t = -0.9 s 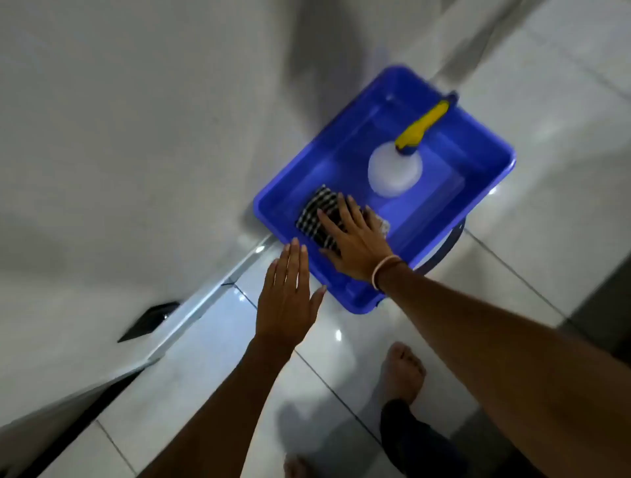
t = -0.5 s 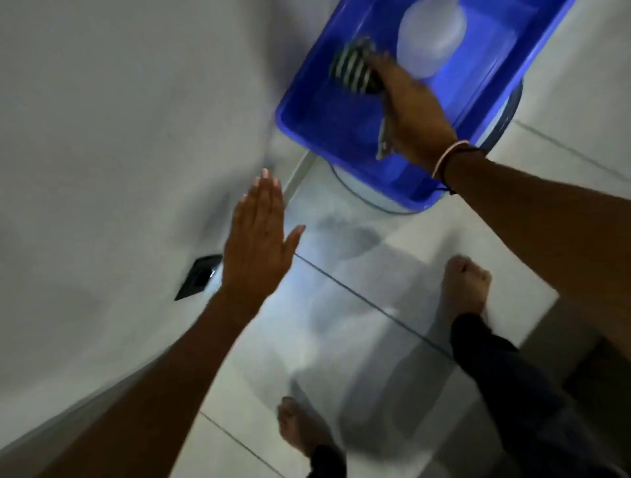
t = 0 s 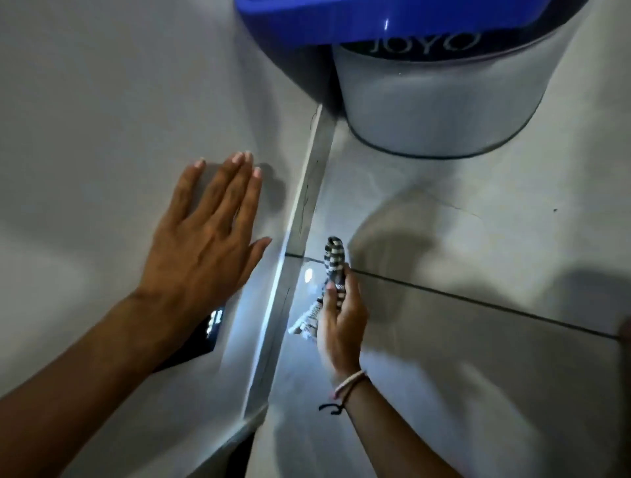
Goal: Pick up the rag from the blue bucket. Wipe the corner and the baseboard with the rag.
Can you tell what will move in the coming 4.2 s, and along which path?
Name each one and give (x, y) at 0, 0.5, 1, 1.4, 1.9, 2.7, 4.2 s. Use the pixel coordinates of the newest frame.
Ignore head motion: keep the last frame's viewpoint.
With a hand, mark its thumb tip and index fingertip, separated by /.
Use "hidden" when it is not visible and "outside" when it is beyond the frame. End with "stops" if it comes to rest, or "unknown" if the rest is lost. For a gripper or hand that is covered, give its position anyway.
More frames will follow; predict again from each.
black and white checkered rag: (327, 284) (320, 146) (313, 174) (288, 277) (312, 174) (286, 280) (251, 431)
left hand: (265, 222)/(248, 153) (257, 213)/(262, 146) (263, 203)/(271, 140) (266, 205)/(275, 136) (267, 202)/(275, 135) (241, 272)/(200, 211) (204, 347)/(148, 313)
right hand: (330, 286)/(339, 261) (320, 145)/(331, 124) (308, 175)/(318, 153) (282, 279)/(297, 250) (309, 162)/(322, 142) (266, 292)/(294, 259) (224, 457)/(252, 394)

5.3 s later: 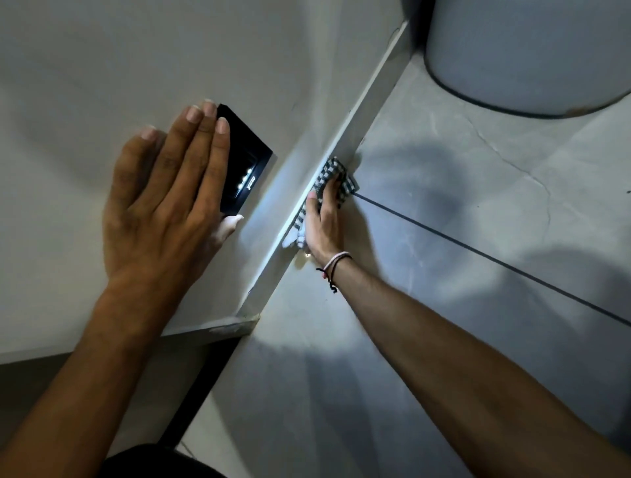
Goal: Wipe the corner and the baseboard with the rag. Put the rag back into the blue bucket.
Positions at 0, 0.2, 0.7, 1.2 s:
black and white checkered rag: (323, 189) (282, 265) (346, 69) outside
left hand: (233, 195)/(202, 118) (233, 191)/(201, 113) (262, 154)/(212, 89) outside
right hand: (312, 193)/(332, 175) (266, 280)/(294, 244) (384, 79)/(370, 23) unknown

